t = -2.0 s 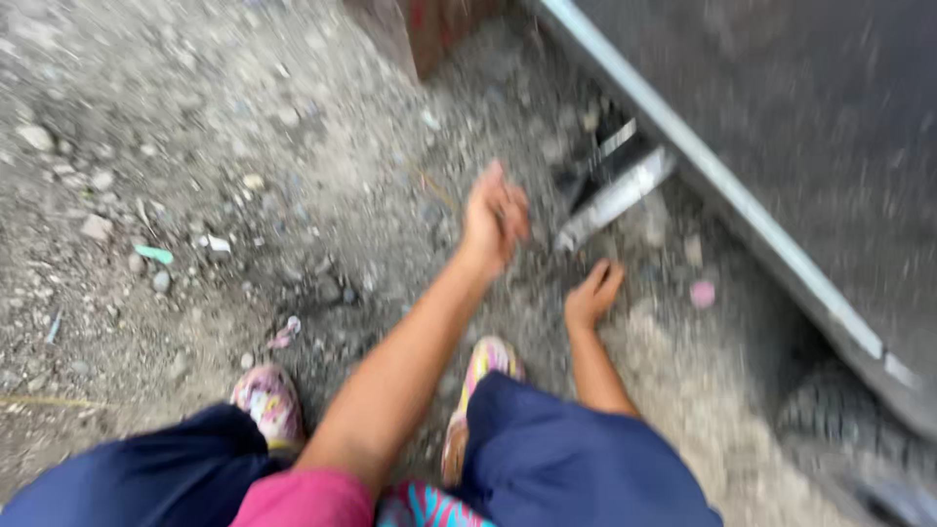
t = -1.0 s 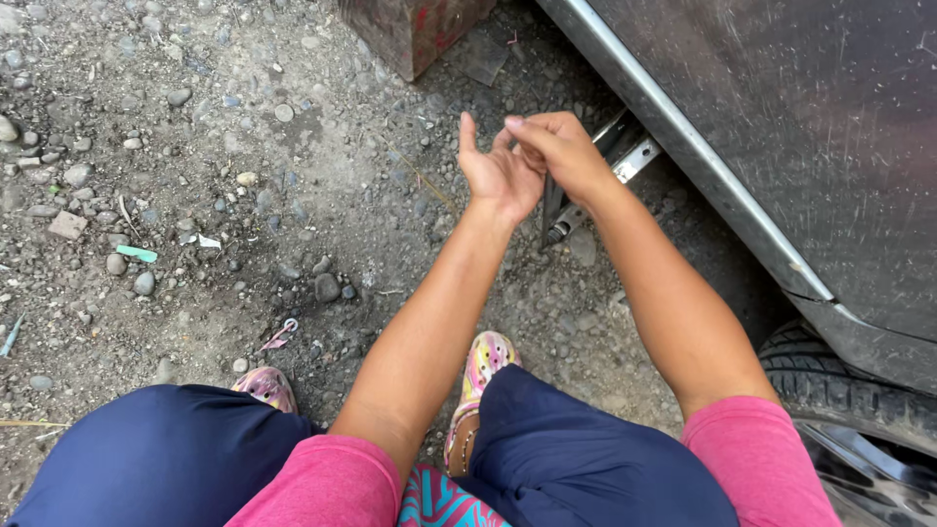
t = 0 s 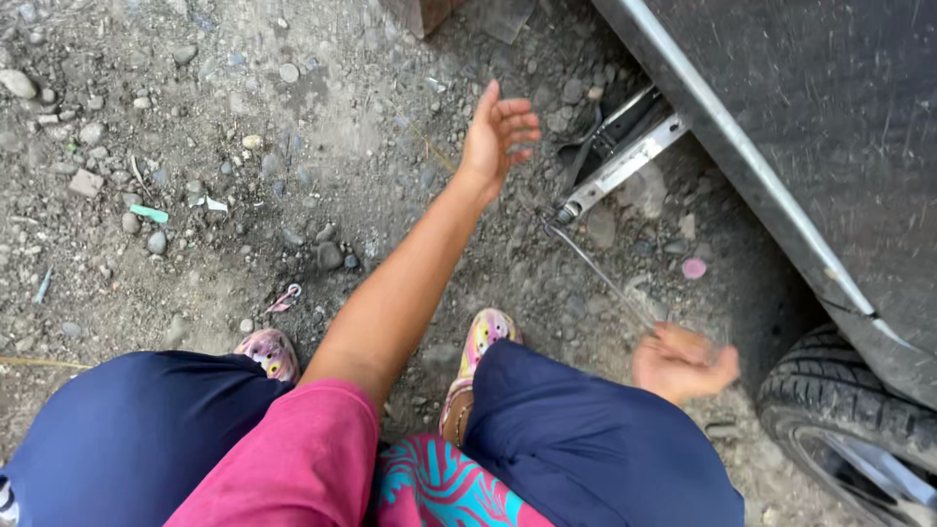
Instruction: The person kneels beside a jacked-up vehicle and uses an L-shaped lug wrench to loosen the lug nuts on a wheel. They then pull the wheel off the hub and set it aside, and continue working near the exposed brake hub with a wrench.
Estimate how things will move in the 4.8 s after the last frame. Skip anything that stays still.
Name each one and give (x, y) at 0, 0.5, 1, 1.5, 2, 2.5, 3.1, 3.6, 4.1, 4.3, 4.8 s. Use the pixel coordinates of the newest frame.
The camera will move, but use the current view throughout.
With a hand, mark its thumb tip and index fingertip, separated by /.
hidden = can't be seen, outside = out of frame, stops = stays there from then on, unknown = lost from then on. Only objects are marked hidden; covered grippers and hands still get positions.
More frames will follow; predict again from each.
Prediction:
metal jack crank rod: (608, 281) (588, 256) (568, 240) (553, 225) (487, 162) (447, 169) (447, 171) (541, 225) (621, 270) (618, 264) (582, 260)
left hand: (494, 90)/(530, 112) (536, 162)/(548, 180) (516, 169)/(524, 189) (499, 160)/(525, 177) (411, 104)/(472, 103) (431, 152)/(478, 147) (446, 156)/(472, 148) (544, 172)/(577, 169) (520, 156)/(533, 154) (509, 152)/(522, 155) (501, 191)/(515, 196)
right hand: (721, 338)/(687, 352) (632, 276)/(630, 279) (600, 249)/(623, 232) (619, 246)/(618, 255) (500, 84)/(511, 75) (384, 135)/(391, 129) (382, 145)/(390, 139) (563, 213)/(568, 204) (735, 298)/(724, 312) (692, 276)/(697, 281) (628, 272)/(622, 278)

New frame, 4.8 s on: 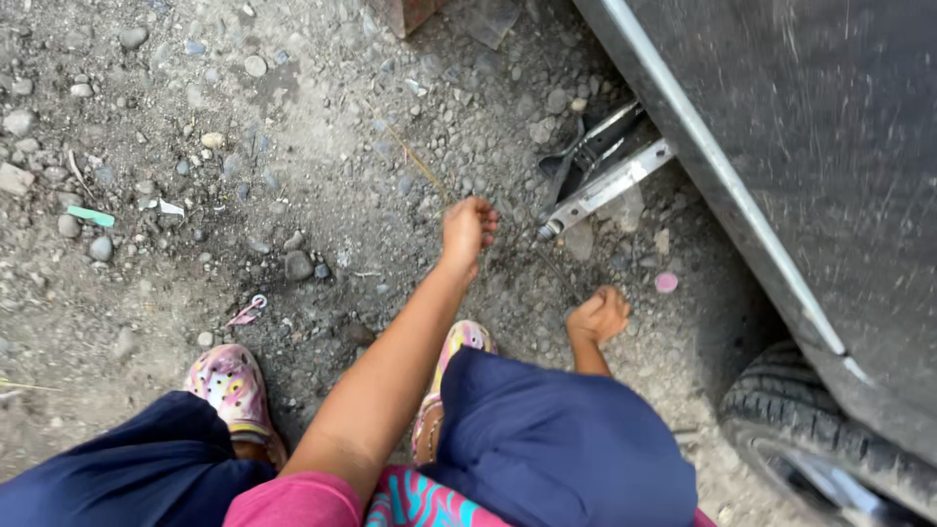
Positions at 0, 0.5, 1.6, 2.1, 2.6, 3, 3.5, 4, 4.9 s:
metal jack crank rod: (559, 271) (503, 214) hidden hidden (581, 274) (568, 268) (530, 234) (495, 168) hidden
left hand: (480, 198)/(494, 202) (458, 148)/(492, 167) (409, 113)/(499, 113) (522, 133)/(595, 173) (516, 153)/(519, 164) (520, 162)/(533, 177) (514, 176)/(524, 199) (450, 49)/(479, 82) (406, 99)/(474, 87)
right hand: (604, 285)/(597, 290) (605, 249)/(603, 246) (400, 52)/(418, 97) (554, 264)/(561, 267) (668, 285)/(660, 308) (616, 276)/(626, 291) (616, 261)/(657, 250) (633, 214)/(627, 209) (386, 103)/(417, 122)

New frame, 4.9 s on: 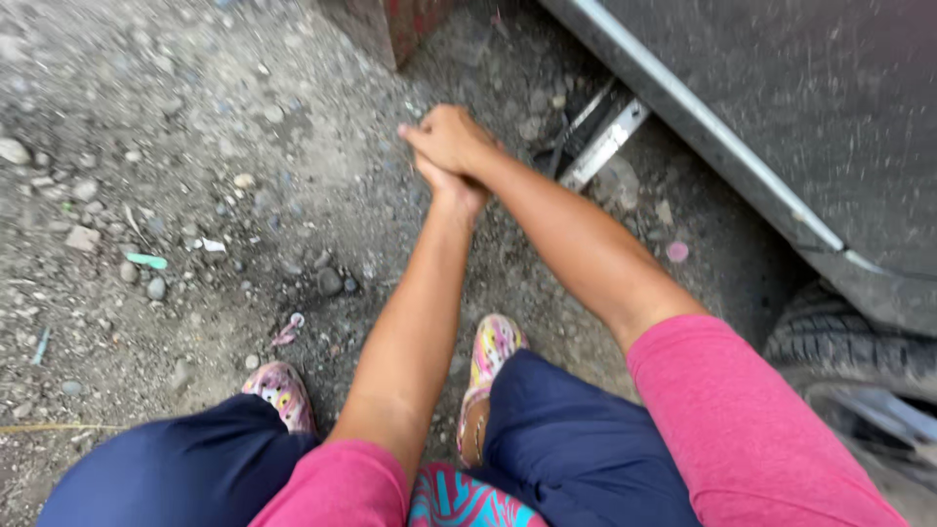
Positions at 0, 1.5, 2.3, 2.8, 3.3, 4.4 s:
metal jack crank rod: hidden (485, 175) (561, 237) (601, 270) (576, 263) (506, 188)
left hand: (403, 126)/(460, 106) (421, 159)/(475, 160) (486, 144)/(538, 192) (634, 283)/(622, 297) (514, 182)/(528, 184) (453, 137)/(506, 135)
right hand: (387, 125)/(416, 141) (374, 112)/(404, 115) (512, 187)/(553, 196) (720, 275)/(706, 305) (626, 281)/(643, 264) (572, 179)/(580, 184)

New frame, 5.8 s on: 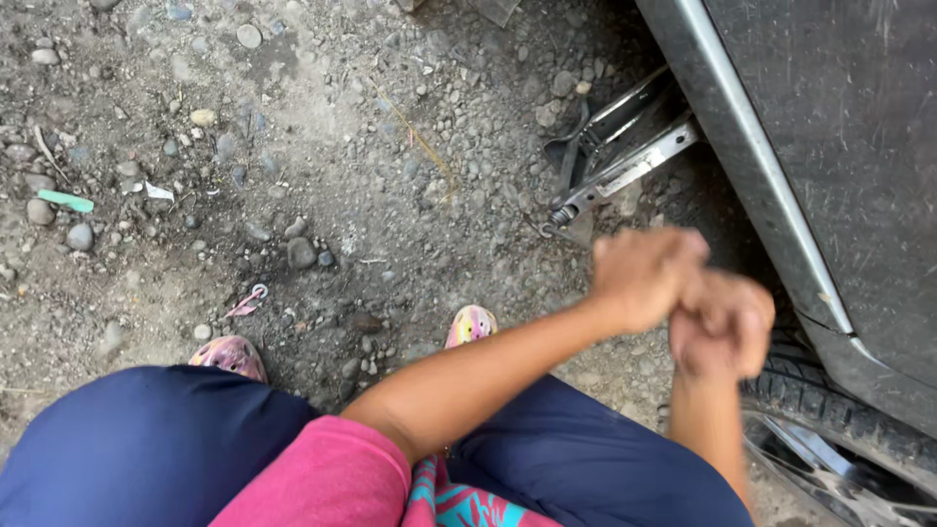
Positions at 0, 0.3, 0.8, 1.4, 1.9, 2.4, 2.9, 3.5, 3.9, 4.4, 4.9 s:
metal jack crank rod: (583, 249) (581, 264) (594, 275) (554, 237) (516, 204) (488, 160) (438, 154) (536, 220) (612, 272) (594, 260) (552, 245)
left hand: (681, 249)/(679, 261) (663, 342)/(650, 303) (617, 208)/(606, 195) (531, 181)/(530, 183) (450, 130)/(470, 143) (392, 78)/(448, 79) (374, 130)/(458, 109) (451, 137)/(530, 148) (525, 137)/(584, 176) (492, 129)/(520, 148) (478, 147)/(497, 163)
right hand: (747, 303)/(702, 321) (692, 308)/(665, 317) (618, 274)/(628, 276) (598, 243)/(598, 249) (584, 234)/(588, 240) (525, 123)/(541, 119) (386, 125)/(402, 111) (497, 193)/(518, 178) (654, 301)/(659, 313) (658, 296)/(661, 298) (613, 268)/(630, 246)

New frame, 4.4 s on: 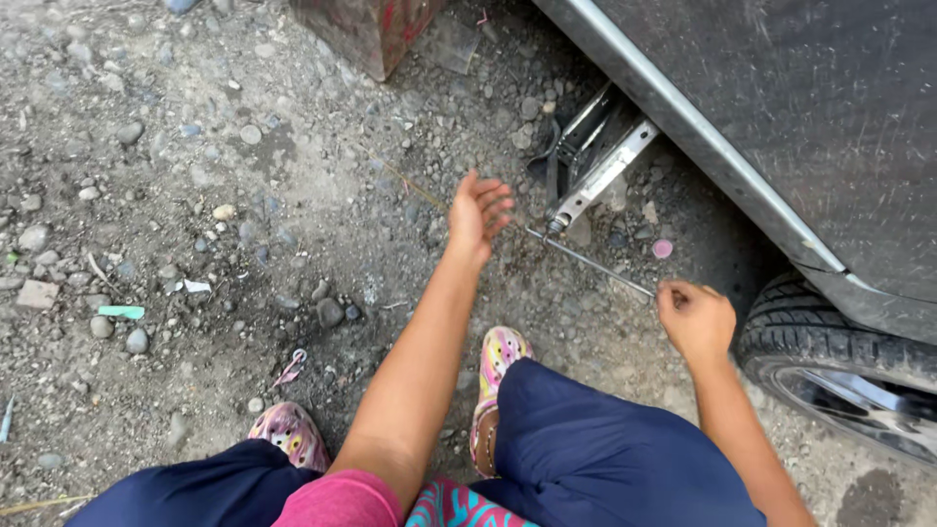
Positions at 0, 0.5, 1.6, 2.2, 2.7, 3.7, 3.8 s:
metal jack crank rod: (593, 263) (552, 259) (484, 182) hidden hidden (596, 270) (596, 270)
left hand: (472, 168)/(501, 179) (464, 186)/(483, 196) (415, 129)/(459, 133) (442, 139)/(502, 131) (551, 217)/(575, 196) (548, 236)/(539, 241) (541, 225)/(535, 232)
right hand: (661, 283)/(664, 285) (612, 267)/(624, 244) (558, 216)/(564, 217) (445, 69)/(474, 126) (551, 238)/(546, 234) (668, 283)/(657, 303) (670, 287)/(660, 311)

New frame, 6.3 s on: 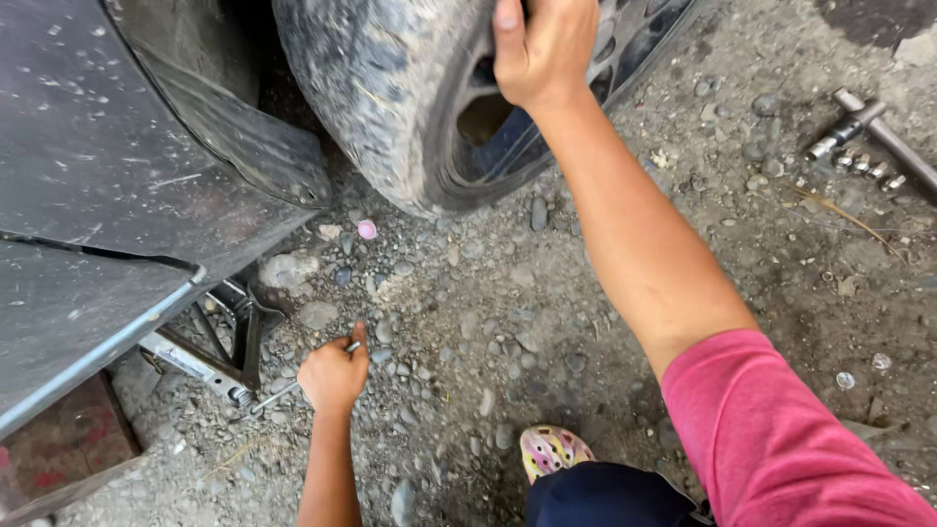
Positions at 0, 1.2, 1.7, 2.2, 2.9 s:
metal jack crank rod: (297, 384) (306, 383) (308, 377) (302, 379) (268, 405)
car wheel with tire: hidden (586, 41) (589, 104) (578, 90) (561, 69)
left hand: (362, 326)/(355, 346) (375, 328)/(370, 350) (375, 320)/(370, 336) (382, 327)/(367, 332) (423, 325)/(362, 273)

